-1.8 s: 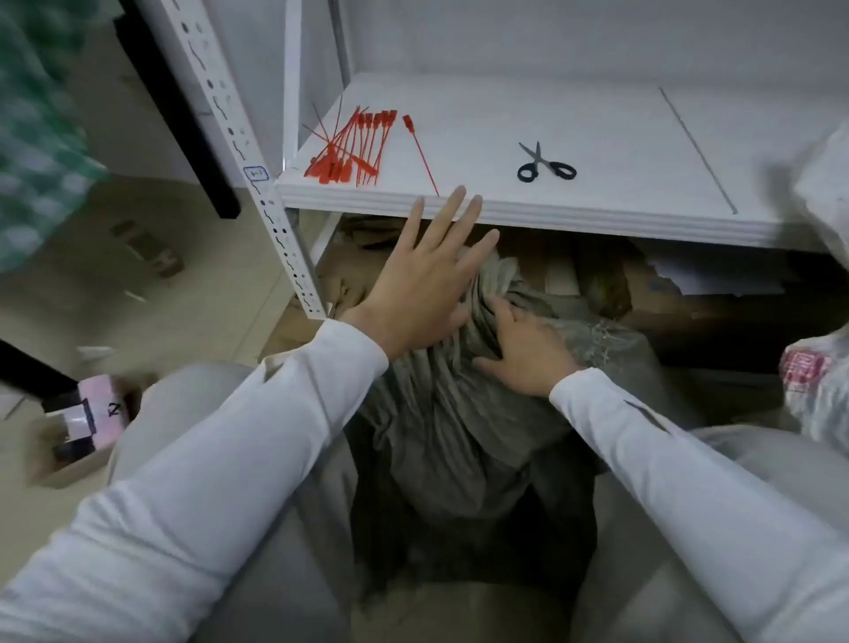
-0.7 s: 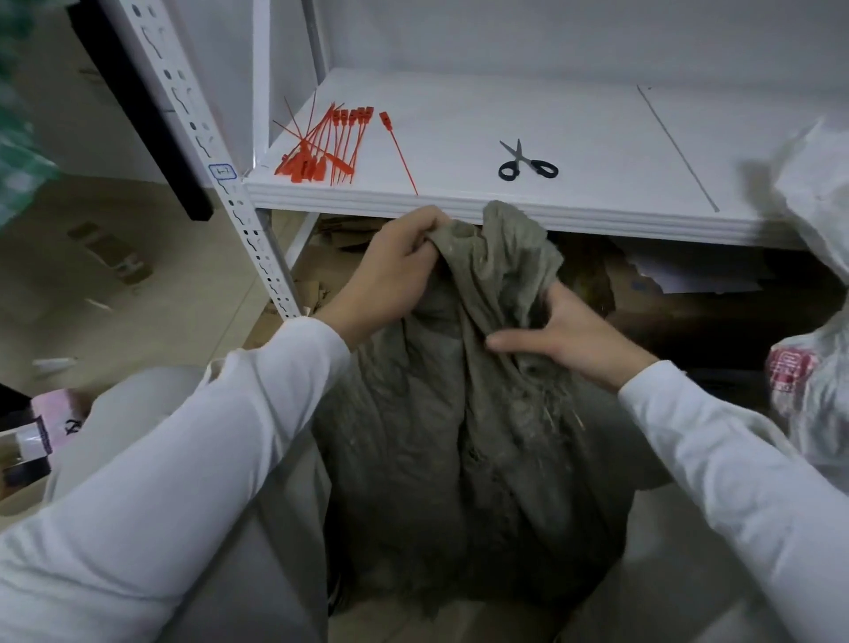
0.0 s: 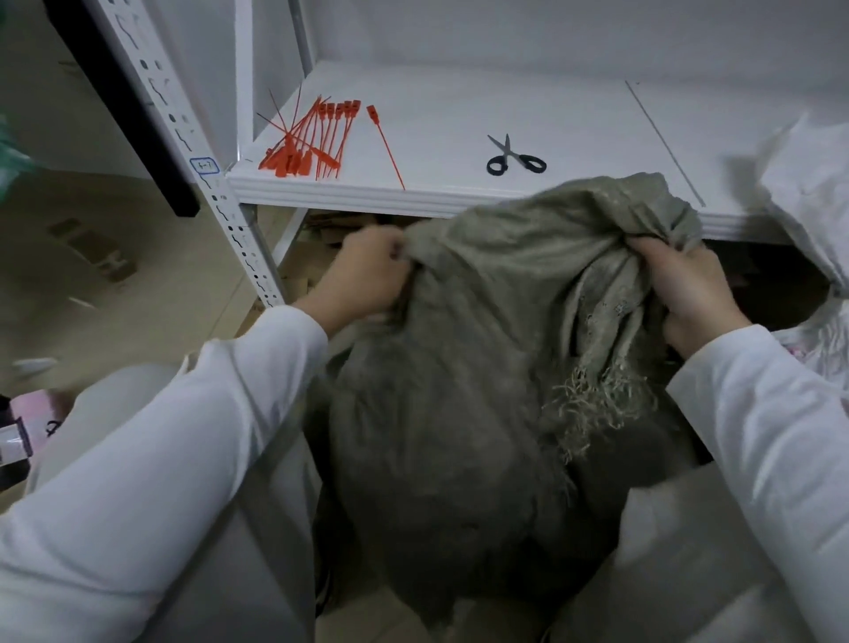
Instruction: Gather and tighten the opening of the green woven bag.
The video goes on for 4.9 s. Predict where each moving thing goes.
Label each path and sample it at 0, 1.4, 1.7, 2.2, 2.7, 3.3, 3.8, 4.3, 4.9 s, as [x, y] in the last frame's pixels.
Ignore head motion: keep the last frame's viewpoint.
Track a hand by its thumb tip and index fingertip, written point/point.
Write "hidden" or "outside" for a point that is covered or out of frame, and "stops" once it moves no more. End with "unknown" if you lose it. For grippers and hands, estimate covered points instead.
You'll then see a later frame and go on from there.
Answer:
green woven bag: [491, 384] [497, 359] [505, 377] [485, 359] [471, 360] [464, 365] [486, 352] [505, 333] [479, 384]
left hand: [403, 256]/[400, 270] [335, 199]/[352, 206] [443, 296]/[426, 218] [397, 224]/[410, 233] [349, 200]/[396, 212] [406, 242]/[427, 253] [418, 292]/[419, 289] [450, 243]/[410, 216] [435, 231]/[450, 228]
right hand: [622, 231]/[629, 227] [637, 242]/[634, 235] [600, 246]/[583, 237] [610, 200]/[585, 199] [588, 257]/[594, 252] [473, 327]/[492, 257] [598, 243]/[575, 219] [621, 224]/[611, 235] [549, 223]/[517, 244]

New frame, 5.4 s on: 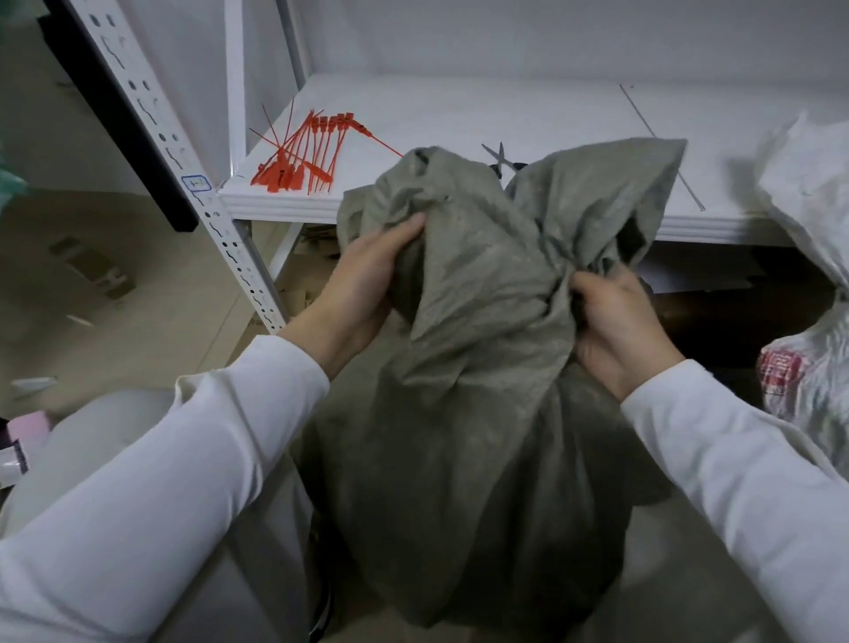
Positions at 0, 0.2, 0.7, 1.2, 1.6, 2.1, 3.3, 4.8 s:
green woven bag: [478, 384] [492, 365] [482, 380] [481, 398] [490, 343] [492, 396] [479, 354] [495, 368]
left hand: [424, 220]/[436, 220] [392, 202]/[410, 242] [428, 214]/[414, 187] [457, 286]/[489, 259] [394, 183]/[368, 136] [477, 270]/[475, 250] [481, 248]/[468, 199] [522, 297]/[514, 252]
right hand: [549, 279]/[541, 239] [604, 237]/[564, 214] [574, 264]/[556, 254] [565, 272]/[565, 280] [643, 192]/[617, 170] [521, 267]/[528, 262] [493, 285]/[492, 251] [527, 246]/[500, 242]

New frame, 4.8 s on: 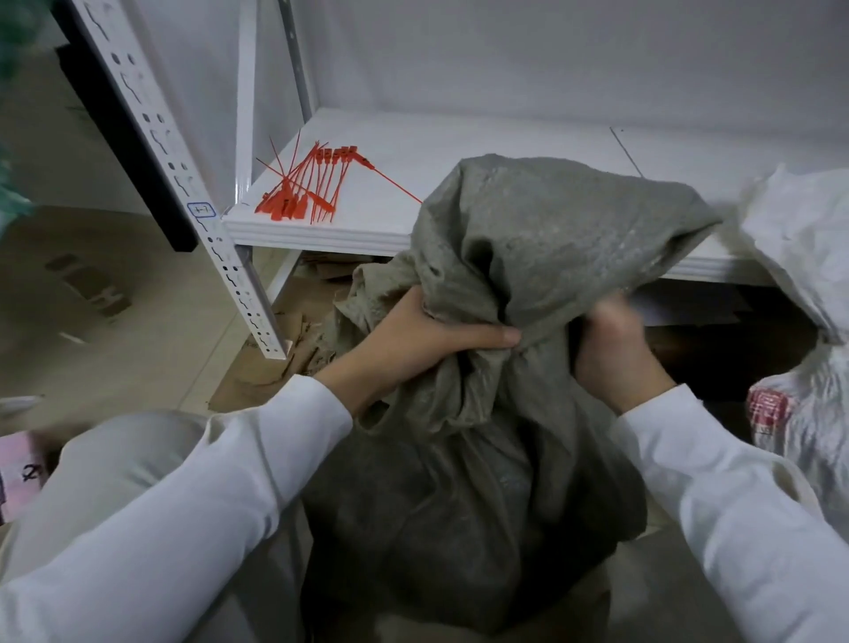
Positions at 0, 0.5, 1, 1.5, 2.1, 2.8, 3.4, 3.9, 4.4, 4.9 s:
green woven bag: [491, 404] [485, 439] [481, 438] [462, 410] [477, 318] [538, 286] [454, 364] [454, 375] [493, 385] [485, 383]
left hand: [518, 336]/[511, 292] [495, 435]/[516, 381] [489, 307]/[464, 263] [445, 263]/[444, 249] outside [465, 201]/[445, 154] [470, 264]/[461, 248] [491, 286]/[501, 266] [522, 389]/[495, 301] [521, 351]/[476, 299]
right hand: [523, 287]/[497, 282] [502, 329]/[502, 318] [484, 347]/[487, 311] [517, 274]/[538, 233] [567, 46]/outside outside [509, 149]/[532, 167] [424, 348]/[446, 292] [504, 286]/[523, 272] [505, 268]/[480, 262]

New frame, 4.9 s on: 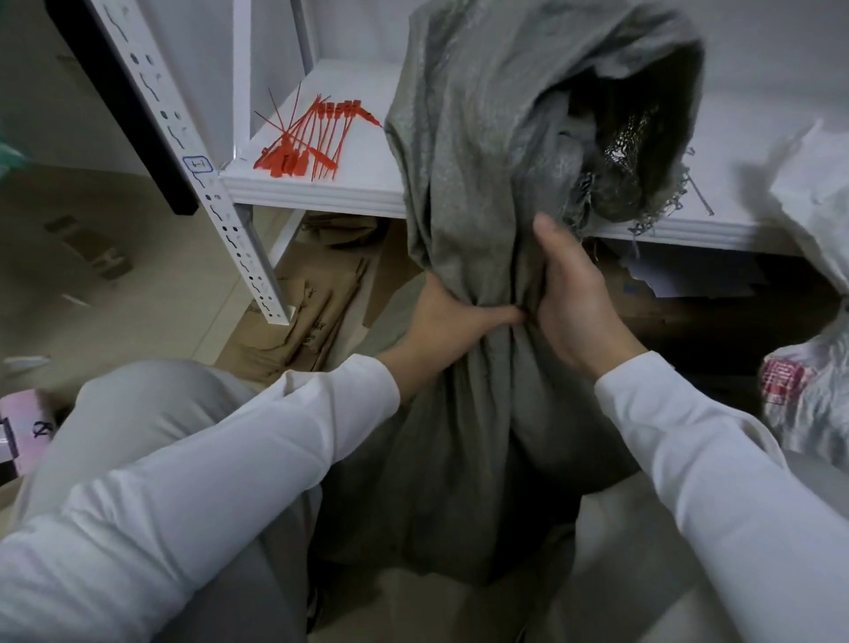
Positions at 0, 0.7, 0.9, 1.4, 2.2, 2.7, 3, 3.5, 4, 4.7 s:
green woven bag: [491, 345] [490, 346] [485, 344] [497, 340] [481, 346] [477, 337] [479, 360] [479, 361] [472, 370] [470, 381]
left hand: [529, 313]/[483, 260] [506, 308]/[487, 285] [486, 298]/[479, 274] [513, 321]/[512, 288] [530, 321]/[515, 298] [518, 328]/[513, 310] [498, 322]/[510, 307] [483, 338]/[499, 320] [506, 329]/[496, 321] [513, 318]/[467, 288]
right hand: [517, 221]/[490, 216] [621, 190]/[691, 126] [580, 233]/[607, 236] [549, 241]/[549, 217] [504, 249]/[495, 239] [525, 241]/[510, 230] [524, 301]/[520, 285] [458, 350]/[469, 311] [444, 345]/[452, 322] [482, 335]/[484, 336]

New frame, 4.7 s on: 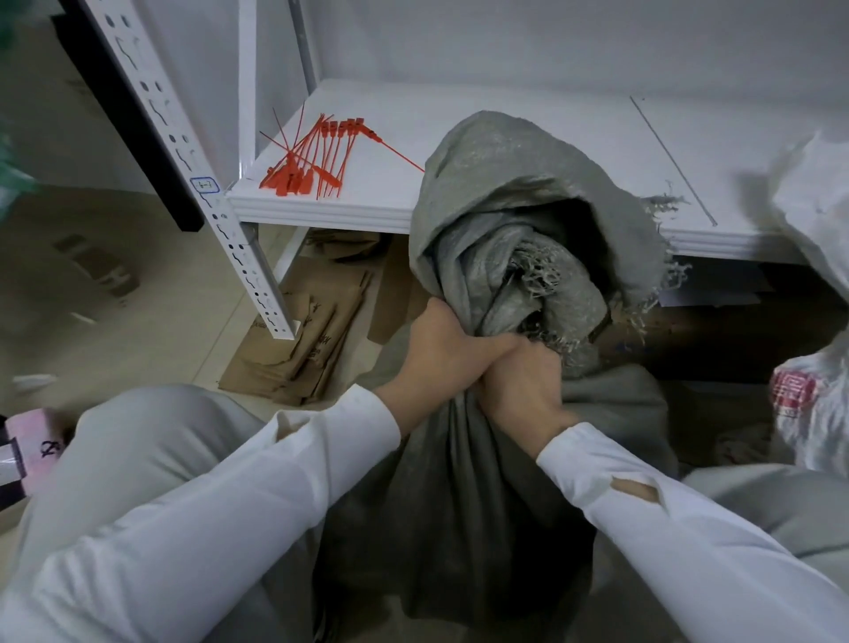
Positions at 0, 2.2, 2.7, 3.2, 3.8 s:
green woven bag: [478, 398] [450, 403] [450, 403] [468, 412] [482, 435]
right hand: [488, 350]/[491, 352] [474, 318]/[462, 257] [488, 288]/[530, 253] [483, 330]/[494, 294] [496, 283]/[526, 278]

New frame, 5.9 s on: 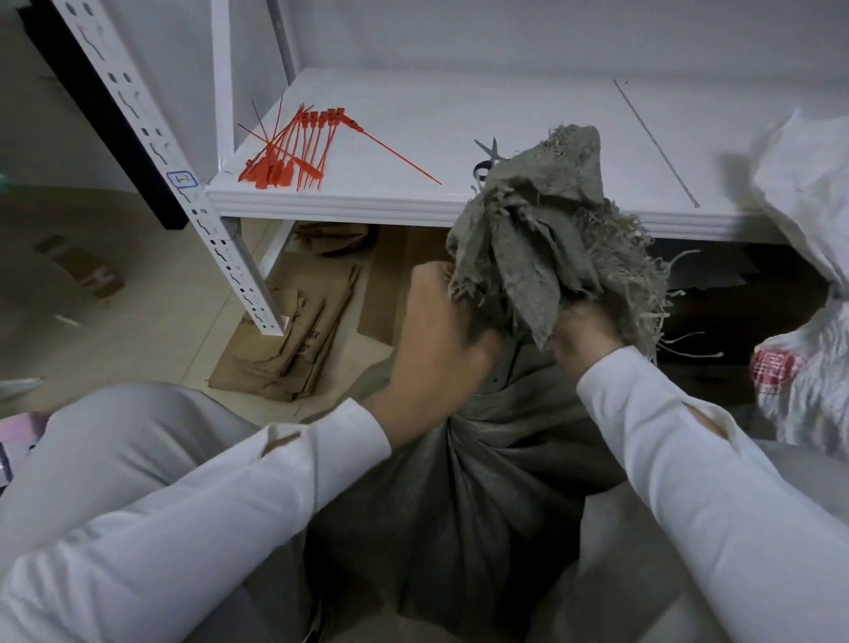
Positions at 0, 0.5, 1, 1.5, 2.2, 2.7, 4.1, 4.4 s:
green woven bag: [484, 418] [464, 415] [447, 413] [449, 409] [452, 418] [450, 437] [463, 431] [465, 451]

